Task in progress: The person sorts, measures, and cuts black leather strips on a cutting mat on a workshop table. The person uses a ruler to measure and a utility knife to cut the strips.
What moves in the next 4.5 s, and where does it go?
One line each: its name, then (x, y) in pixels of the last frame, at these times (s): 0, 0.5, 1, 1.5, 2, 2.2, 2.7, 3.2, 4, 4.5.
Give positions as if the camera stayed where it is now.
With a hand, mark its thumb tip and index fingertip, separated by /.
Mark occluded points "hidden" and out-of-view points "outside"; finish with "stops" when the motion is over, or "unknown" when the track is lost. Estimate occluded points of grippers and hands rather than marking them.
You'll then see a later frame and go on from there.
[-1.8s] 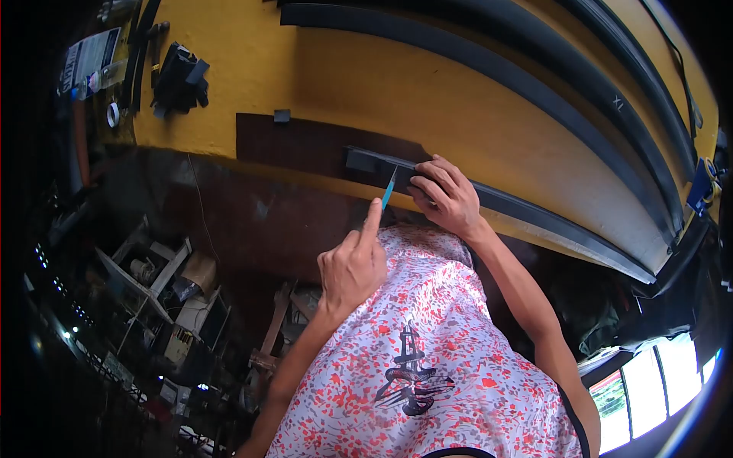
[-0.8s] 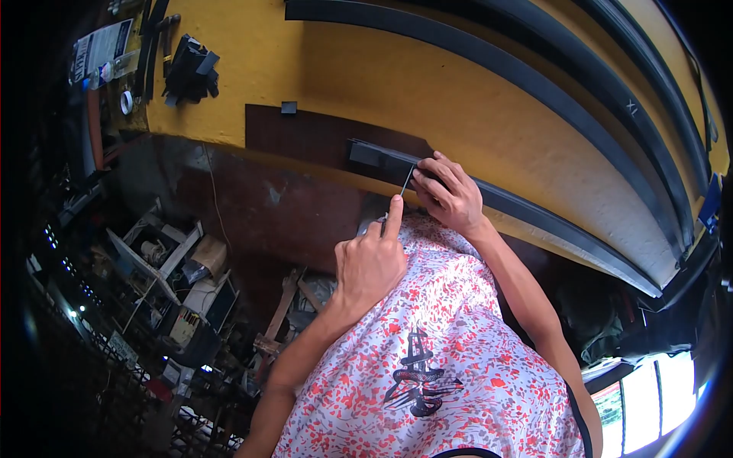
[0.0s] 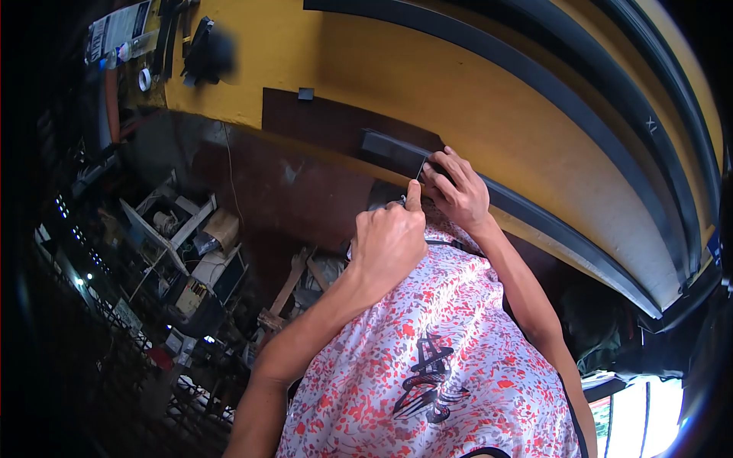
utility knife with blue blade: (418, 180) (421, 172) (422, 160) (420, 163) (412, 182) (416, 176) (419, 164) (410, 186) (419, 167) (418, 163)
left hand: (405, 225)/(407, 182) (412, 221)/(412, 175) (411, 208)/(413, 166) (407, 213)/(413, 171) (400, 230)/(405, 188) (405, 225)/(408, 182) (409, 208)/(415, 170) (395, 233)/(402, 191) (408, 219)/(410, 176) (406, 212)/(411, 170)

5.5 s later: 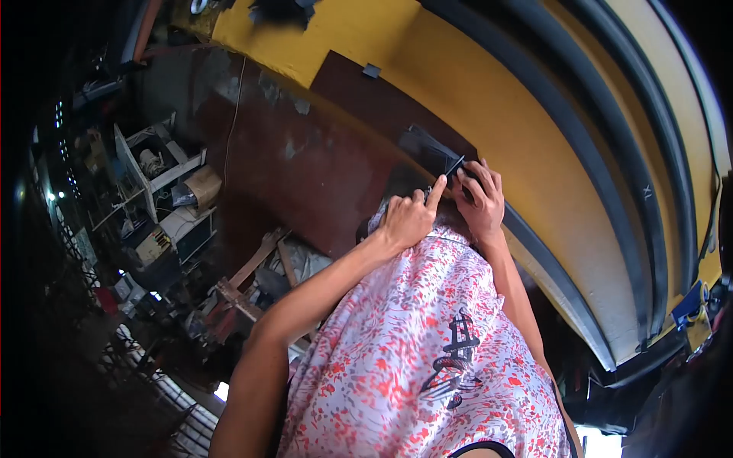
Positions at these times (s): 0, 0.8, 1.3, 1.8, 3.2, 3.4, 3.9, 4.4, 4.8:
utility knife with blue blade: (450, 172) (447, 176) (411, 100) (399, 33) stops
black leather strip marked L: (544, 254) (544, 254) (544, 254) (544, 254) (544, 254) (544, 254) (554, 297) (559, 218) (594, 272)
bunch of short black leather offcuts: (431, 150) (431, 150) (431, 150) (443, 159) outside outside hidden hidden hidden
left hand: (423, 209)/(439, 173) (432, 210)/(441, 176) (385, 123)/(399, 97) (429, 167)/(442, 152) (301, 10)/outside (303, 13)/outside (471, 171)/(477, 156) (430, 71)/(430, 70) (409, 56)/(407, 55)
right hand: (458, 182)/(459, 173) (459, 179)/(460, 171) (461, 178)/(461, 171) (461, 180)/(462, 172) (468, 190)/(482, 174) (467, 190)/(481, 175) (471, 190)/(489, 179) (597, 319)/(605, 313) (623, 367)/(629, 358)

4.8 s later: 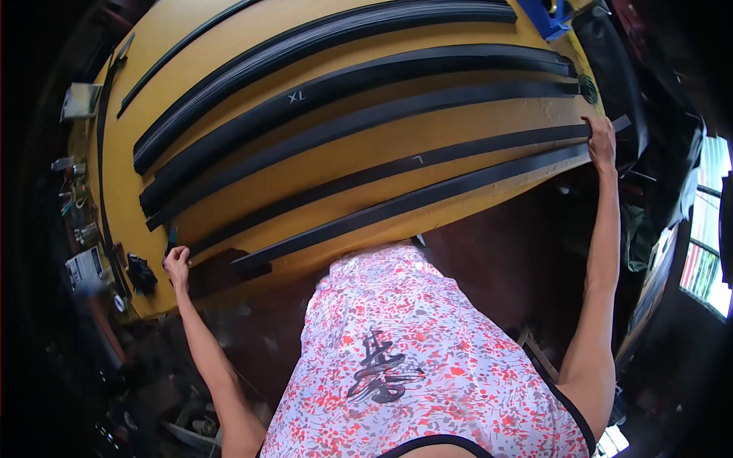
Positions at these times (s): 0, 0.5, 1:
black leather strip marked L: (395, 167) (373, 171) (373, 171)
stack of black leather strips: (429, 196) (413, 204) (414, 205)
left hand: (185, 248)/(186, 248) (275, 239)/(272, 230) (308, 249)/(299, 232)
right hand: (592, 130)/(583, 117) (529, 160)/(523, 145) (513, 179)/(509, 158)

